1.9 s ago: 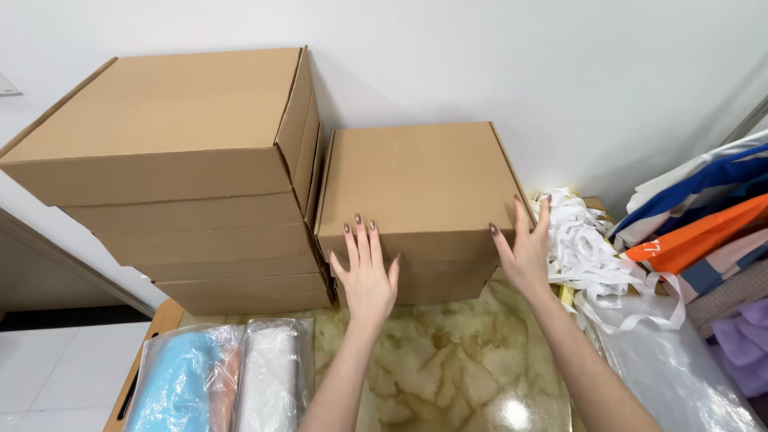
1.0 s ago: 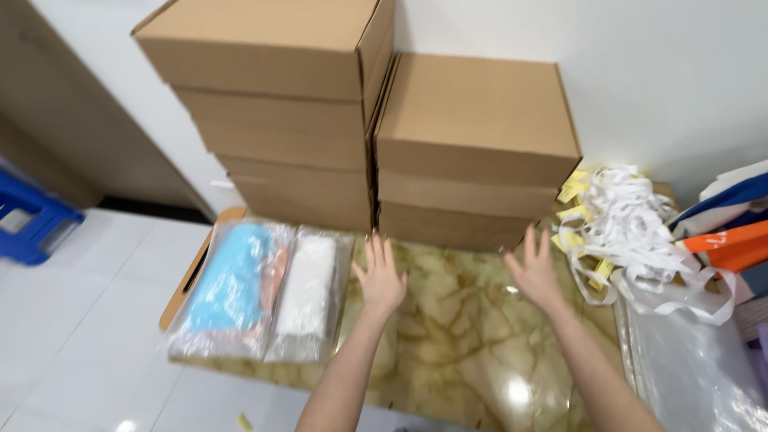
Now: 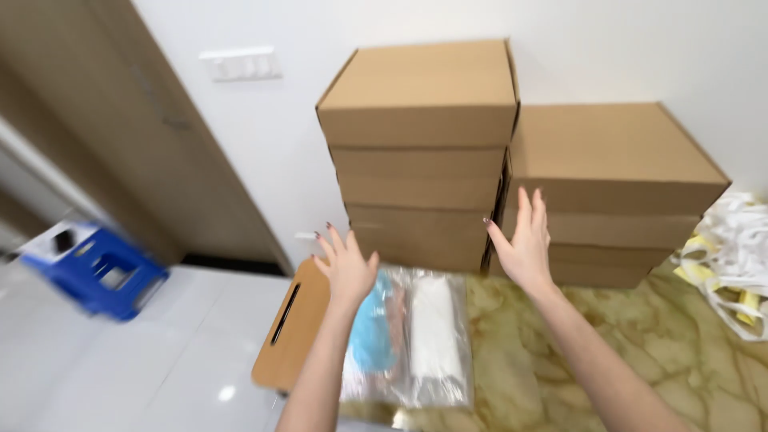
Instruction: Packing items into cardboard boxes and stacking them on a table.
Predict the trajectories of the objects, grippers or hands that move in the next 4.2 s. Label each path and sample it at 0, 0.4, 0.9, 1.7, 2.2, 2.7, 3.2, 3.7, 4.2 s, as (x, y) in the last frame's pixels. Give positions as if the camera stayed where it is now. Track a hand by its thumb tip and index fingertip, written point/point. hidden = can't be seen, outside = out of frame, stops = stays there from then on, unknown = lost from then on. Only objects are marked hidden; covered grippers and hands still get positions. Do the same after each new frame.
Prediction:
brown cardboard mailer box: (422, 84) (422, 84) (411, 90) (425, 141) (423, 284) (528, 406) (631, 418) (619, 364) (624, 356)
left hand: (375, 257)/(349, 234) (340, 152)/(306, 127) (308, 105)/(292, 105) (297, 151)/(302, 143) (300, 313)/(303, 293) outside/(403, 409) (529, 430)/(509, 402) (539, 389)/(517, 377) (541, 389)/(517, 390)
right hand: (489, 222)/(522, 188) (462, 147)/(508, 113) (478, 106)/(525, 89) (526, 176)/(548, 159) (542, 393)/(570, 357) outside outside outside outside

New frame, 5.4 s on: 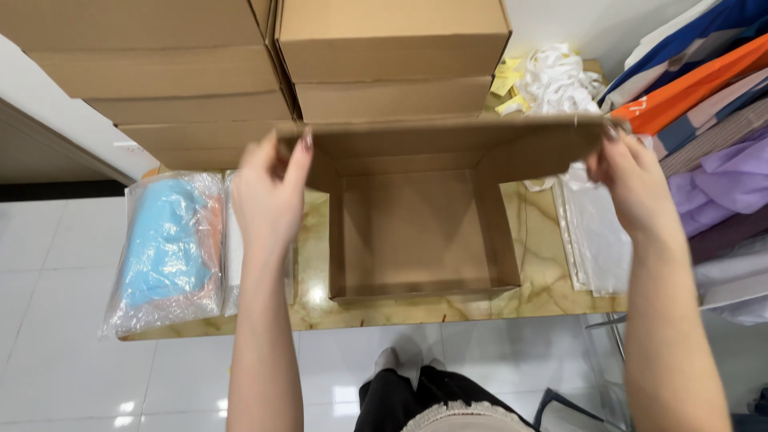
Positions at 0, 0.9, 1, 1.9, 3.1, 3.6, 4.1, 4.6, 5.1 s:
brown cardboard mailer box: (420, 210) (422, 182) (412, 183) (412, 175) (412, 175) (412, 175) (412, 175) (412, 175) (409, 168)
blue garment in clear plastic bag: (168, 250) (168, 250) (168, 250) (172, 250) (217, 278) (233, 274) (406, 219) (413, 225) (410, 219)
left hand: (311, 142)/(298, 160) (323, 104)/(283, 86) (324, 121)/(279, 102) (172, 313)/(178, 330) (163, 335)/(181, 339) (181, 317)/(188, 318) (354, 217)/(353, 219) (363, 222)/(336, 210) (310, 112)/(310, 125)
right hand: (609, 129)/(588, 150) (518, 112)/(549, 79) (516, 124)/(553, 92) (215, 194)/(203, 173) (234, 197)/(251, 203) (279, 200)/(281, 203) (476, 208)/(475, 200) (475, 231)/(489, 215) (518, 104)/(519, 116)

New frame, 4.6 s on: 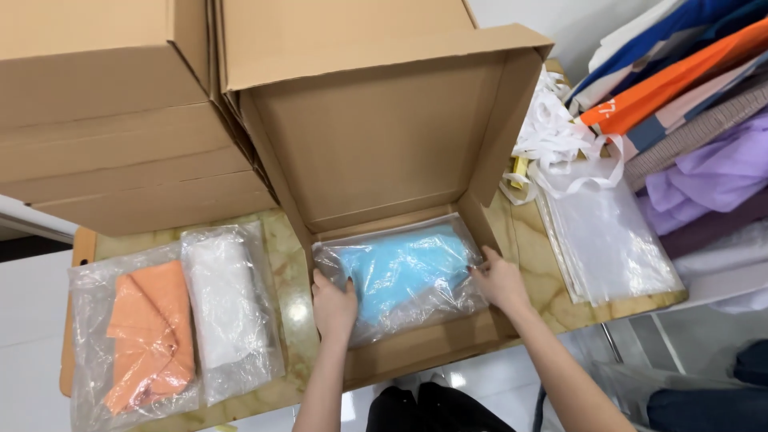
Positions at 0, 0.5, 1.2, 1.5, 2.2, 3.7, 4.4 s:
brown cardboard mailer box: (394, 222) (390, 217) (422, 292) (420, 303) (410, 285) (406, 216) (410, 238)
left hand: (348, 283)/(316, 272) (271, 178)/(273, 189) (338, 388)/(275, 356) outside/(310, 399) (341, 424)/(341, 375) (251, 204)/(252, 197) (278, 266)/(274, 228)
right hand: (468, 273)/(478, 251) (499, 139)/(500, 150) (538, 312)/(563, 279) (563, 339)/(561, 308) (556, 344)/(525, 302) (554, 148)/(546, 155) (553, 203)/(532, 180)

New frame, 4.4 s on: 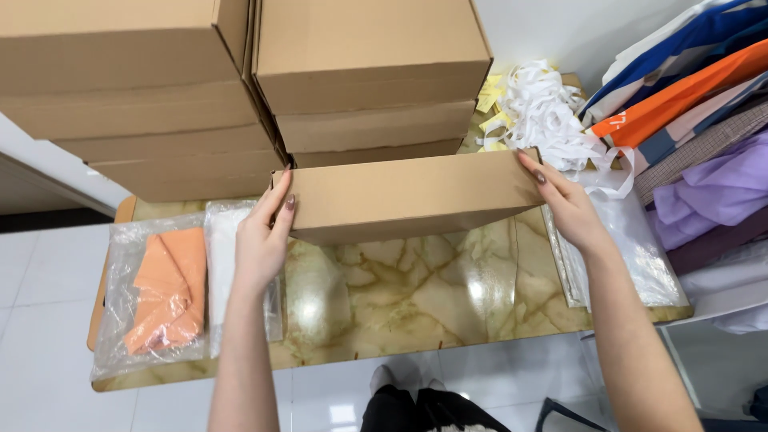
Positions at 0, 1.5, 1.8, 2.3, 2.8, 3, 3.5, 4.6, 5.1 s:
brown cardboard mailer box: (406, 200) (406, 252) (407, 264) (439, 275) (540, 118) (464, 37) (411, 21) outside outside
left hand: (287, 202)/(288, 171) (340, 299)/(313, 277) (339, 318)/(308, 297) (322, 327)/(308, 295) (319, 219)/(287, 149) (277, 95)/(241, 49) (347, 101)/(312, 49) (357, 147)/(322, 113) (316, 275)/(280, 257)
right hand: (537, 176)/(519, 155) (464, 276)/(500, 242) (480, 289)/(493, 267) (572, 294)/(561, 273) unknown

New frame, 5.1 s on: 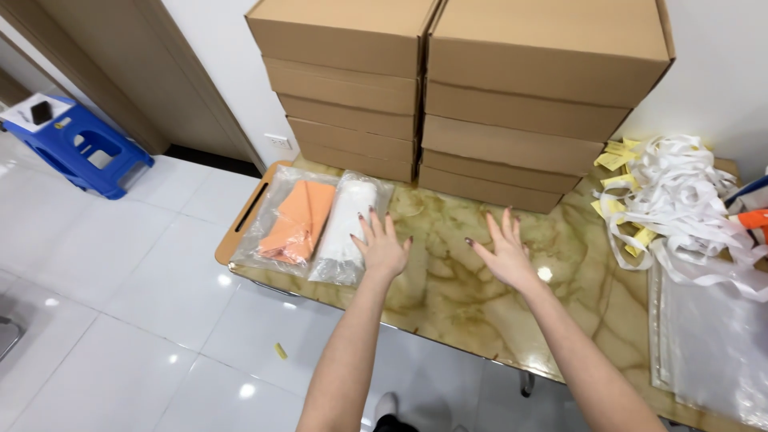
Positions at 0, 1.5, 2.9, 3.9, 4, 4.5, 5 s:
brown cardboard mailer box: (342, 22) outside (307, 66) (286, 268) (296, 272) (366, 316) (476, 296)
left hand: (410, 240)/(387, 216) (257, 20)/(237, 7) (196, 75)/(206, 60) (166, 282)/(183, 263) (171, 289)/(189, 268) (251, 302)/(269, 279) (385, 297)/(385, 276)
right hand: (471, 243)/(487, 215) (369, 47)/(406, 18) (372, 143)/(400, 135) (374, 343)/(390, 327) (382, 360)/(397, 346) (456, 426)/(469, 413) (579, 380)/(589, 367)

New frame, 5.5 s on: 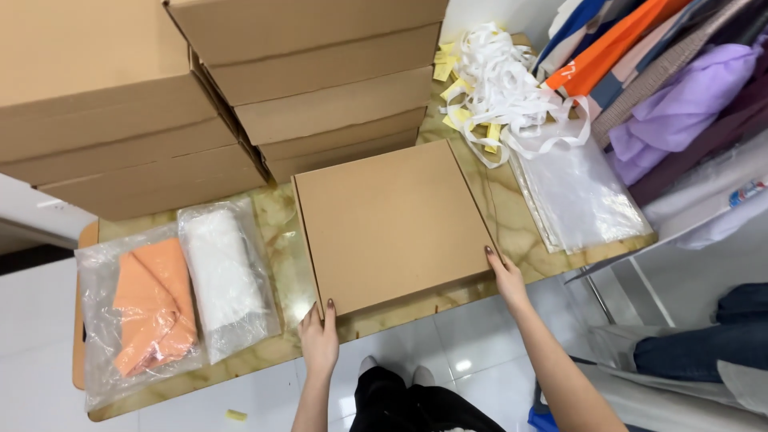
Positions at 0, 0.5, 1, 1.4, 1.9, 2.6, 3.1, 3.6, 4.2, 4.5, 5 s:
brown cardboard mailer box: (394, 228) (400, 233) (403, 240) (406, 216) (395, 185) (402, 190) (416, 182) stops
white garment in clear plastic bag: (226, 276) (226, 276) (226, 276) (226, 276) (226, 276) (226, 276) (226, 276) (226, 279) (243, 299) (240, 300) (254, 321)
left hand: (329, 308)/(321, 306) (325, 301)/(321, 301) (331, 319)/(331, 357) (290, 230)/(272, 226) (278, 167)/(274, 168) (263, 148)/(225, 143) (233, 357)/(218, 360) (226, 350)/(218, 363) (230, 378)/(231, 384) (233, 374)/(234, 383) (238, 382)/(239, 387)
right hand: (489, 255)/(493, 256) (493, 248)/(492, 252) (499, 266)/(504, 276) (566, 155)/(552, 204) (491, 120)/(503, 137) (481, 101)/(507, 67) (273, 246)/(256, 231) (215, 274)/(252, 250) (235, 295)/(266, 253) (202, 258)/(212, 213) (223, 277)/(247, 246)

